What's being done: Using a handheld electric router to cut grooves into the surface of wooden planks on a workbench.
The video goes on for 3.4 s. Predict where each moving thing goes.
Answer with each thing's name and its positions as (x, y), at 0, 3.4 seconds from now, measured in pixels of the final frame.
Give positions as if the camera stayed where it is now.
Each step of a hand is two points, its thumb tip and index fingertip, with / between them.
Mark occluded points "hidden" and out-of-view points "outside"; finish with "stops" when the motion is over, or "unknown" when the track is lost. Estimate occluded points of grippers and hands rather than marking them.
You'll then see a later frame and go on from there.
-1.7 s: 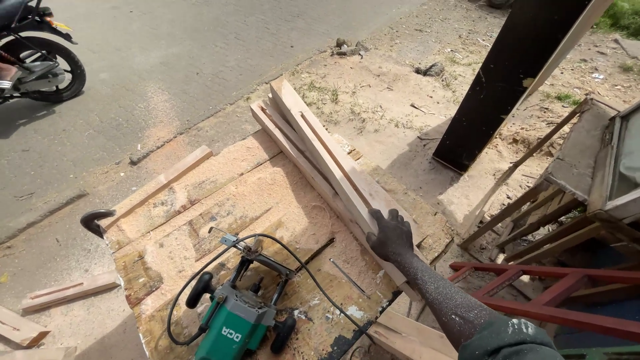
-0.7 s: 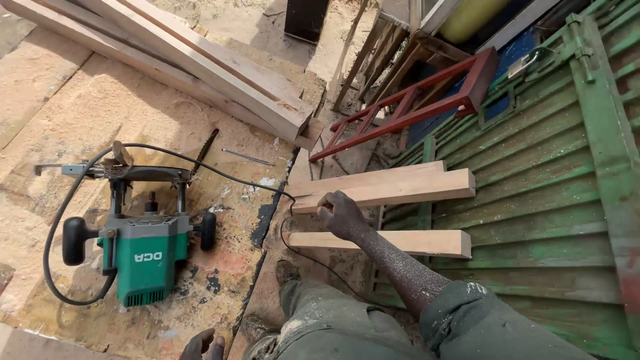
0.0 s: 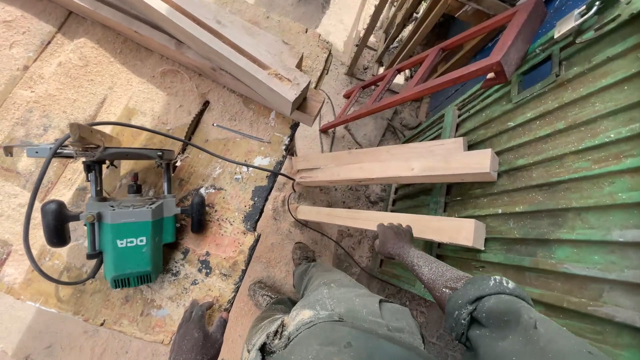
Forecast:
long plain wooden beam: (395, 224) (350, 242)
left hand: (226, 312)/(212, 303) (218, 191)/(200, 172)
right hand: (379, 243)/(383, 236) (342, 220)/(344, 229)

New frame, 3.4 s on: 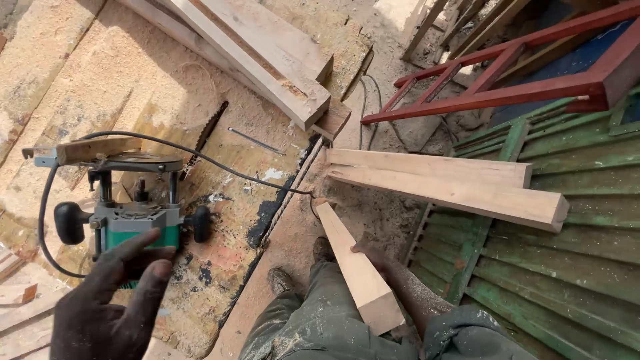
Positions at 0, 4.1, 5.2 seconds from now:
long plain wooden beam: (358, 270) (18, 340) (32, 319)
left hand: (164, 265)/(156, 232) outside unknown
right hand: (352, 247)/(354, 254) outside unknown

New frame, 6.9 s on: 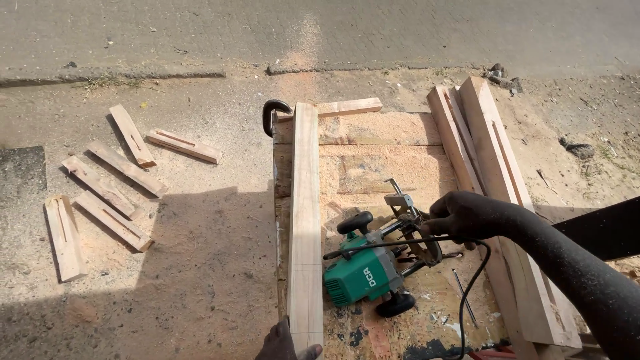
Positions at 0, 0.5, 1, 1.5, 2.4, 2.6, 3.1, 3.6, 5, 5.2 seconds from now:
long plain wooden beam: (305, 235) (310, 235) (311, 231) (310, 241) (329, 338) stops
green DCA electric router: (368, 268) (368, 268) (369, 271) (394, 287) (361, 310) (352, 301) (347, 297) (351, 294) (351, 293) (345, 293)
left hand: (322, 342)/(283, 318) (335, 330)/(293, 285) (335, 320)/(292, 278) (338, 318)/(292, 279) (295, 295)/(292, 319) (289, 284)/(291, 296) (299, 284)/(294, 296) (286, 273)/(286, 291) (285, 251)/(280, 281) (284, 259)/(279, 287)
right hand: (423, 230)/(448, 233) (418, 321)/(425, 320) (343, 241)/(351, 231) (407, 269)/(408, 264) (398, 307)/(404, 303) (424, 301)/(429, 282) (461, 323)/(461, 305) (394, 280)/(395, 286) (398, 282)/(402, 296) (387, 283)/(394, 300)

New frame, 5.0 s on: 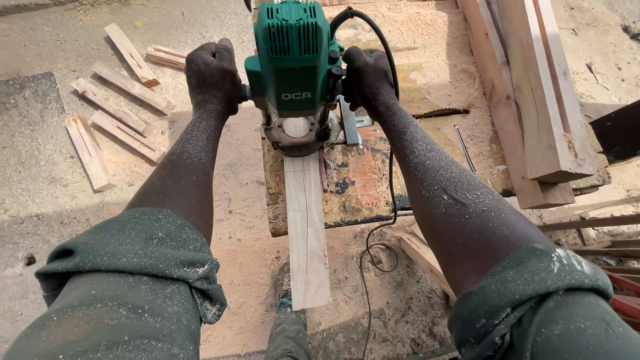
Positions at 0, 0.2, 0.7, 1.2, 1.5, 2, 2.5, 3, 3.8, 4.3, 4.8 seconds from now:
green DCA electric router: (295, 70) (296, 87) (298, 83) (297, 82) (298, 94) (302, 119) (306, 137) (304, 127) (297, 92) (297, 96) (299, 117)
left hand: (224, 38)/(223, 72) (231, 60)/(229, 90) (234, 54)/(231, 84) (233, 55)/(232, 84) (231, 71)/(240, 92) (226, 98)/(238, 119) (228, 116)/(240, 138) (227, 104)/(237, 127) (228, 73)/(229, 95) (226, 77)/(228, 98) (227, 99)/(227, 122)
right hand: (348, 54)/(354, 72) (343, 71)/(350, 89) (344, 67)/(350, 84) (340, 69)/(341, 88) (339, 82)/(337, 98) (344, 108)/(342, 124) (349, 123)/(347, 139) (341, 112)/(343, 132) (338, 78)/(340, 98) (340, 81)/(341, 99) (340, 102)/(344, 124)

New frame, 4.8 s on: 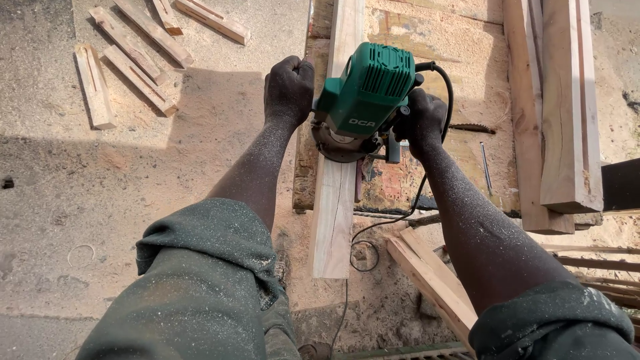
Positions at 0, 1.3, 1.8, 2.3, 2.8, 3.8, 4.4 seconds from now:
green DCA electric router: (368, 96) (370, 104) (372, 77) (374, 70) (369, 89) (373, 113) (371, 81)
left hand: (304, 62)/(299, 83) (308, 66)/(302, 89) (310, 40)/(308, 61) (307, 34)/(311, 54) (299, 54)/(304, 74) (298, 78)/(299, 96) (304, 47)/(304, 65)
right hand: (410, 91)/(408, 112) (410, 106)/(407, 114) (417, 71)/(420, 91) (413, 69)/(413, 84) (406, 88)/(403, 93) (419, 122)/(427, 129) (415, 79)/(418, 98)

